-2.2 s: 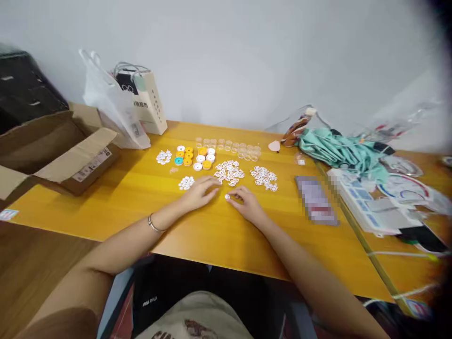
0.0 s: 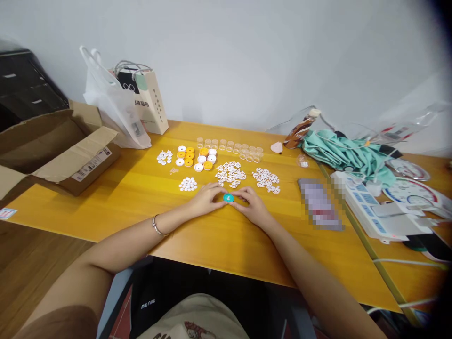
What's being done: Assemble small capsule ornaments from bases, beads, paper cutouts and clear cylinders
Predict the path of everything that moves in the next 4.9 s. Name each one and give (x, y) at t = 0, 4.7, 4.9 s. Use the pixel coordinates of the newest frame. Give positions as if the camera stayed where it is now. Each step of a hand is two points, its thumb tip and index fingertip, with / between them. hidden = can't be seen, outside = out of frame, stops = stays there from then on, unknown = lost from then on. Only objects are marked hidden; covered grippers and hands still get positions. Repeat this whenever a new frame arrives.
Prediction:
right hand: (231, 202)/(229, 194) (249, 197)/(250, 183) (227, 209)/(228, 196)

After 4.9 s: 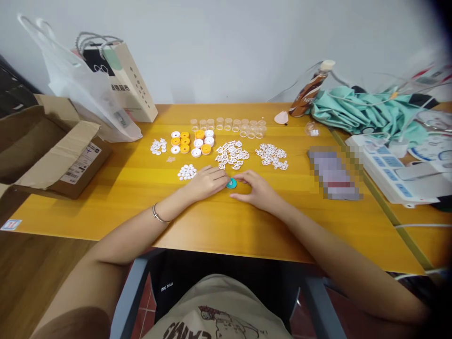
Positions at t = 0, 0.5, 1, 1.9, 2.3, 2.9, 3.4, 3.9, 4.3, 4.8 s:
left hand: (228, 183)/(227, 182) (226, 185)/(228, 184) (224, 184)/(230, 182) (221, 189)/(230, 185) (222, 189)/(231, 184) (222, 189)/(231, 185) (222, 190)/(230, 186) (216, 182)/(223, 179) (186, 163)/(189, 166) (188, 166)/(188, 168)
right hand: (232, 193)/(232, 179) (229, 188)/(229, 179) (229, 188)/(229, 179) (233, 187)/(230, 182) (233, 187)/(228, 183) (232, 188)/(226, 184) (232, 188)/(225, 186) (231, 189)/(229, 181) (229, 189)/(227, 177) (228, 187)/(226, 176)

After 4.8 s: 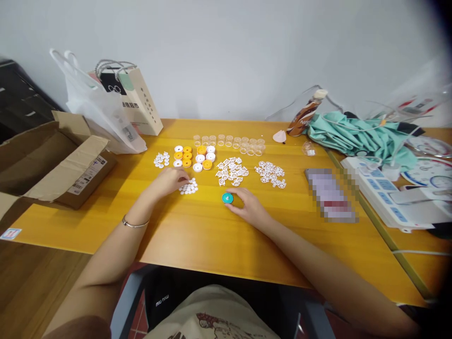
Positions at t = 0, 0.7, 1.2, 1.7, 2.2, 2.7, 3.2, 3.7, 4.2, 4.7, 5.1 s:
small white bead: hidden hidden hidden hidden hidden hidden (193, 183) (227, 198) (234, 196) (232, 200) (231, 200)
left hand: (190, 180)/(190, 182) (221, 201)/(223, 199) (218, 203)/(224, 198) (221, 206)/(225, 203) (220, 204)/(223, 199) (193, 186)/(195, 188) (192, 186)/(193, 188) (221, 200)/(225, 198) (230, 209)/(227, 195) (229, 207)/(229, 197) (229, 207)/(230, 198)
right hand: (228, 203)/(226, 192) (228, 205)/(225, 192) (228, 204)/(225, 192) (227, 205)/(225, 193) (228, 206)/(224, 195) (227, 207)/(224, 194) (227, 207)/(224, 195) (230, 207)/(227, 201) (238, 199)/(234, 200) (235, 204)/(230, 203) (235, 205)/(230, 205)

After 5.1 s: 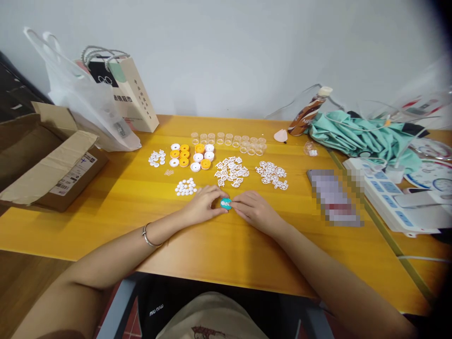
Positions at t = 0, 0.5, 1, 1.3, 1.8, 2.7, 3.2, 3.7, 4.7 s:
teal round base: (226, 203) (226, 204) (229, 204) (228, 204) (231, 201) (230, 205) (231, 204) (232, 203) (235, 200)
white round cap: (196, 166) (196, 166) (196, 166) (196, 166) (196, 166) (196, 166) (196, 166) (196, 166) (208, 177)
left hand: (228, 210)/(229, 200) (228, 210)/(229, 200) (231, 214)/(231, 199) (232, 216)/(227, 200) (227, 207)/(230, 201) (225, 209)/(229, 206) (224, 210)/(229, 207) (224, 210)/(230, 205) (204, 177)/(209, 168)
right hand: (235, 208)/(229, 207) (235, 207)/(228, 204) (233, 208)/(233, 194) (231, 212)/(230, 196) (231, 210)/(233, 198) (231, 212)/(233, 201) (232, 212)/(234, 200) (232, 211)/(234, 199) (235, 208)/(238, 196)

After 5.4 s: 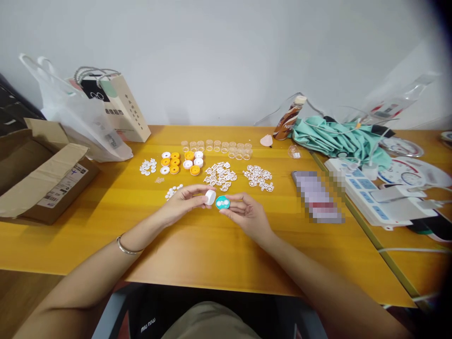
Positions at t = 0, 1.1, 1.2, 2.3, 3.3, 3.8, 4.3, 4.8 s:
teal round base: (222, 202) (222, 206) (223, 207) (219, 213) hidden hidden hidden hidden
white round cap: (210, 198) (216, 206) (216, 206) (214, 210) (217, 216) (217, 218) (217, 218) (218, 222)
white patterned cutout: hidden hidden hidden hidden (252, 180) (219, 203) (207, 189) (209, 190)
left hand: (208, 199)/(214, 189) (217, 215)/(221, 199) (218, 215)/(221, 200) (215, 218)/(223, 207) (220, 226)/(223, 209) (218, 208)/(217, 205) (207, 193)/(205, 198) (208, 195)/(205, 200)
right hand: (222, 213)/(226, 200) (220, 216)/(222, 202) (219, 216)/(221, 200) (218, 218)/(223, 204) (251, 182)/(252, 183) (218, 206)/(222, 206) (214, 230)/(211, 207) (226, 200)/(222, 191)

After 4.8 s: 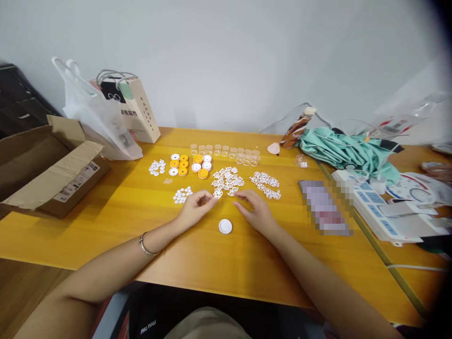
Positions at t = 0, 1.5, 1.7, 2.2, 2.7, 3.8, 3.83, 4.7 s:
white patterned cutout: (218, 194) (224, 205) (224, 206) (225, 211) stops
white patterned cutout: (232, 192) (237, 197) (231, 203) (229, 210) stops
left hand: (217, 199)/(213, 204) (223, 211)/(218, 213) (224, 213)/(219, 215) (223, 215)/(220, 217) (223, 215)/(221, 216) (224, 215)/(222, 216) (224, 215)/(222, 215) (224, 211)/(222, 213)
right hand: (234, 205)/(230, 196) (239, 201)/(237, 192) (233, 206)/(231, 199) (228, 215)/(225, 207) stops

